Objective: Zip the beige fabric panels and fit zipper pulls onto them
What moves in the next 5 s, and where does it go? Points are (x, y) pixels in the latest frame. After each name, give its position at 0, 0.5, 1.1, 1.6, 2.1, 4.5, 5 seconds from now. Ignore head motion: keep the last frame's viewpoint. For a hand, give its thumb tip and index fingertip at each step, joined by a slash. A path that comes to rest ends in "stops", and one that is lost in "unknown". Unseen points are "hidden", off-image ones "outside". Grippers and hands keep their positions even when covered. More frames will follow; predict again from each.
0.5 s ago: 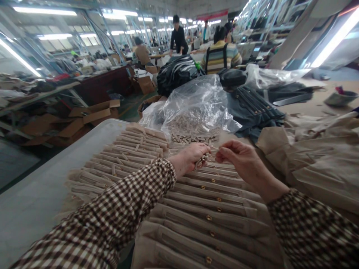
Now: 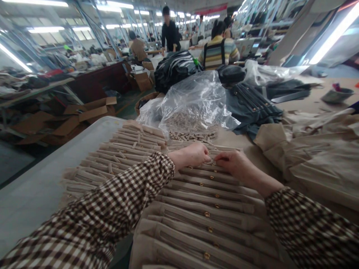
bunch of beige zipper pulls: hidden hidden (198, 159) (200, 167) (201, 166) hidden hidden
left hand: (210, 160)/(205, 163) (207, 162)/(204, 164) (211, 148)/(207, 156) (221, 147)/(214, 159) (216, 153)/(214, 159) unknown
right hand: (218, 161)/(214, 163) (219, 164)/(215, 167) (210, 159)/(210, 161) (210, 155)/(205, 156) (215, 157)/(214, 157) unknown

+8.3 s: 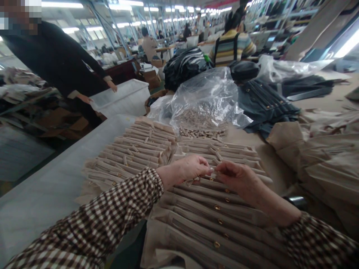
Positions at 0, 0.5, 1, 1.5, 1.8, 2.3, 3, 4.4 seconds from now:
bunch of beige zipper pulls: (196, 179) hidden hidden hidden hidden (201, 189) hidden hidden
left hand: (214, 173)/(209, 175) (211, 176)/(207, 179) (206, 175)/(203, 181) (204, 174)/(201, 179) (209, 168)/(208, 169) (225, 158)/(222, 171) (231, 182)/(222, 186) (219, 184)/(213, 187)
right hand: (216, 176)/(215, 175) (217, 175)/(216, 179) (220, 179)/(214, 182) (217, 177)/(214, 180) (215, 174)/(213, 177) (208, 174)/(207, 173) (228, 181)/(230, 182) (234, 190)/(231, 196)

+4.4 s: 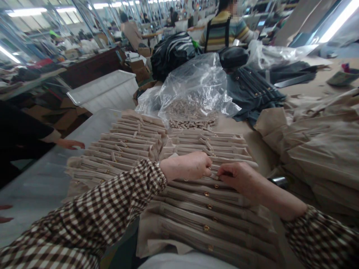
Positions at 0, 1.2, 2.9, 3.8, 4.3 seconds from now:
left hand: (208, 172)/(202, 176) (228, 166)/(213, 170) unknown
right hand: (222, 177)/(220, 182) (222, 170)/(219, 173) (198, 185)/(200, 188) (213, 193)/(211, 196) (214, 190)/(211, 191)

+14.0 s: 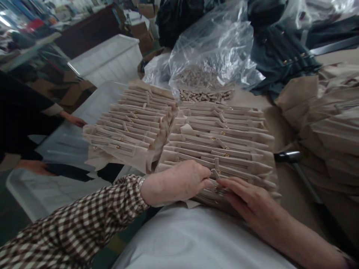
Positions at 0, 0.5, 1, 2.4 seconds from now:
left hand: (213, 183)/(202, 186) (214, 182)/(205, 182) (208, 179)/(200, 180) (224, 142)/(221, 163)
right hand: (231, 192)/(218, 186) (220, 188)/(214, 188) (222, 187)/(218, 189) (239, 161)/(235, 163)

